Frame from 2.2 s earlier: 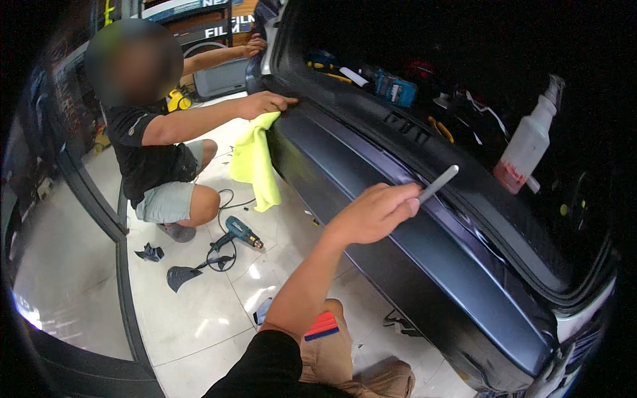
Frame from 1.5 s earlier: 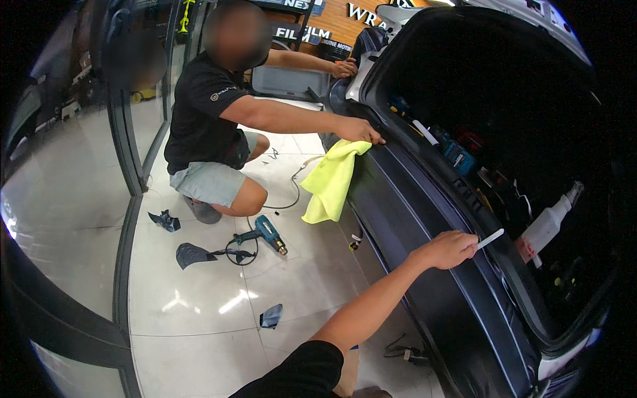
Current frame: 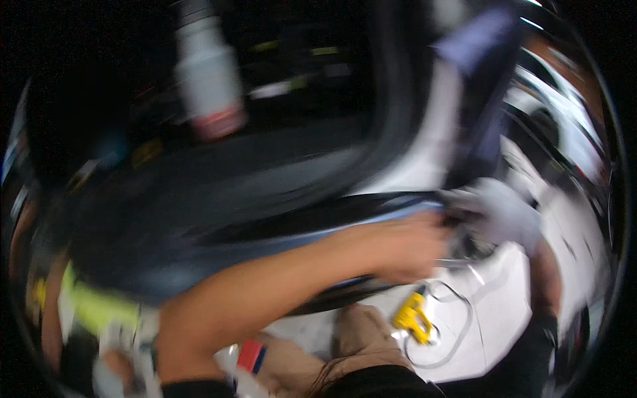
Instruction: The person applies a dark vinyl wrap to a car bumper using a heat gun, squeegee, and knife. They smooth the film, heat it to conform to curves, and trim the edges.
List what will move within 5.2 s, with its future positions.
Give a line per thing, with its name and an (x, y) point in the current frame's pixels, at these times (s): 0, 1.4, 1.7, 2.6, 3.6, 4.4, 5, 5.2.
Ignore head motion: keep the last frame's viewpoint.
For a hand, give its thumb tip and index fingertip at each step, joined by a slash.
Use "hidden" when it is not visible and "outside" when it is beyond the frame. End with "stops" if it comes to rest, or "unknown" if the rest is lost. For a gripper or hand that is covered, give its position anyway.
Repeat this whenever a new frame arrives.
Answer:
left hand: (426, 273)/(414, 264) (427, 274)/(426, 260) (462, 253)/(460, 232) (469, 213)/(454, 197) (455, 230)/(443, 200) (459, 240)/(450, 212) (455, 247)/(447, 212) (457, 254)/(451, 221)
right hand: (468, 227)/(455, 211) (480, 216)/(466, 189) (485, 188)/(476, 172) (457, 164)/(450, 162) (465, 183)/(463, 178) (472, 183)/(465, 178) (470, 189)/(465, 182) (477, 195)/(472, 187)

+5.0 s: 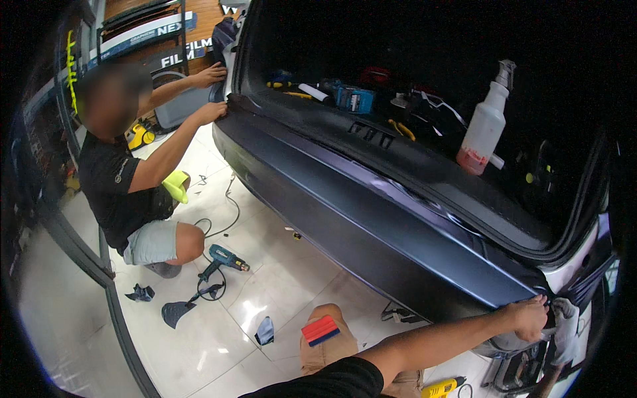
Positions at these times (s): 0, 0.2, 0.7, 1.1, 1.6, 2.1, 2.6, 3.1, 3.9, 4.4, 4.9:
silver utility knife: hidden hidden hidden hidden hidden hidden hidden hidden hidden (488, 354) (421, 362)
left hand: (534, 339)/(540, 316) (532, 344)/(539, 323) (525, 336)/(522, 327) (523, 334)/(520, 323) (514, 333)/(512, 325) (528, 334)/(538, 305) (525, 339)/(538, 311) (520, 345)/(531, 323) (513, 340)/(510, 332) (493, 343)/(490, 346) (423, 356)/(420, 349)
right hand: (556, 311)/(557, 304) (559, 316)/(560, 309) (545, 333)/(546, 307) (539, 329)/(544, 300) (541, 314)/(545, 298) (552, 300)/(553, 303) (533, 314)/(544, 305) (534, 301)/(542, 298) (543, 320)/(545, 299) (507, 366)/(513, 347) (421, 393)/(421, 379)

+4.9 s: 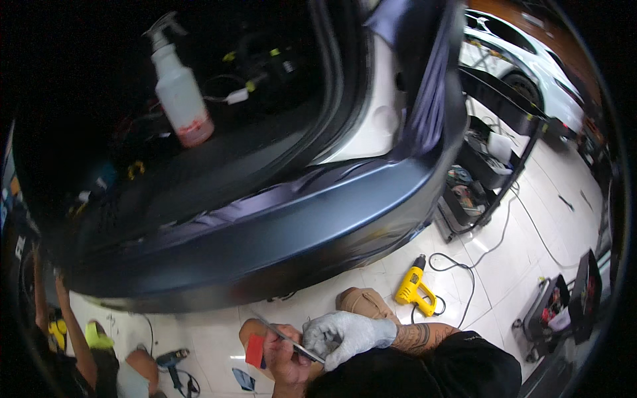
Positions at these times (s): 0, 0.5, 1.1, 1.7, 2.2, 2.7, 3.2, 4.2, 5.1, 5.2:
silver utility knife: (293, 344) (389, 354) hidden hidden hidden hidden hidden hidden hidden hidden
yellow heat gun: (414, 288) (414, 288) (414, 288) (414, 288) (414, 288) (411, 285) (433, 293) (490, 281) (441, 342) (402, 369)
dark vinyl wrap film: (289, 229) (289, 229) (289, 229) (337, 211) (336, 200) (325, 203) (328, 208) (334, 269) (314, 217) (314, 213)
left hand: (284, 341)/(286, 332) outside outside (287, 173)/(292, 154) (301, 160)/(299, 153) (301, 167)/(294, 170) (319, 160)/(316, 150) (338, 188)/(340, 161) (327, 149)/(315, 148) (330, 148)/(321, 145)
right hand: (324, 368)/(315, 354) (455, 330)/(424, 348) outside (411, 318)/(419, 310) (413, 305)/(416, 302) (408, 310)/(410, 300) (427, 313)/(430, 309) (525, 317)/(510, 310) (520, 374)/(488, 331) (515, 372)/(480, 328)

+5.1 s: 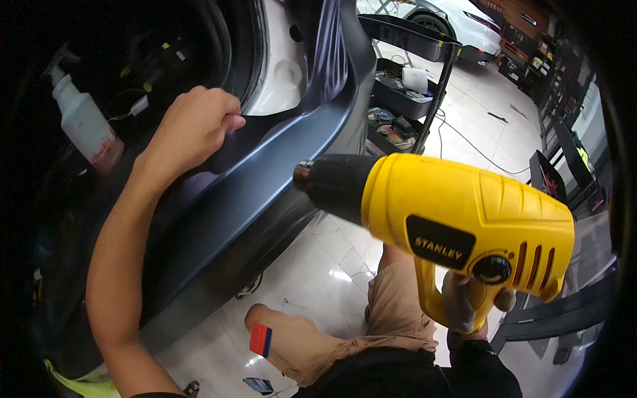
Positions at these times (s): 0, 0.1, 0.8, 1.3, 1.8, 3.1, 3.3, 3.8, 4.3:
yellow heat gun: (453, 224) (446, 233) (419, 240) (475, 211) (464, 203) (392, 274) stops
red squeegee with blue edge: (261, 339) (261, 339) (261, 339) (261, 339) (261, 339) (274, 341) (304, 318) (228, 150) (295, 52)
dark vinyl wrap film: (249, 194) (246, 191) (218, 215) (237, 200) (248, 192) (254, 192) (259, 190) (250, 207) (257, 185)
left hand: (237, 118)/(225, 121) (240, 115)/(230, 116) (238, 117)/(225, 117) (229, 114)/(218, 113) (230, 118)/(220, 120) (238, 112)/(226, 116) (242, 110)/(230, 116) (238, 110)/(235, 112) (232, 108)/(229, 109)
right hand: (522, 267)/(470, 237) (517, 267)/(461, 237) (500, 268)/(429, 242) (510, 238)/(461, 201) (479, 238)/(461, 218) (281, 350)/(275, 332) (318, 320)/(303, 299) (258, 148)/(251, 131) (299, 74)/(306, 63)

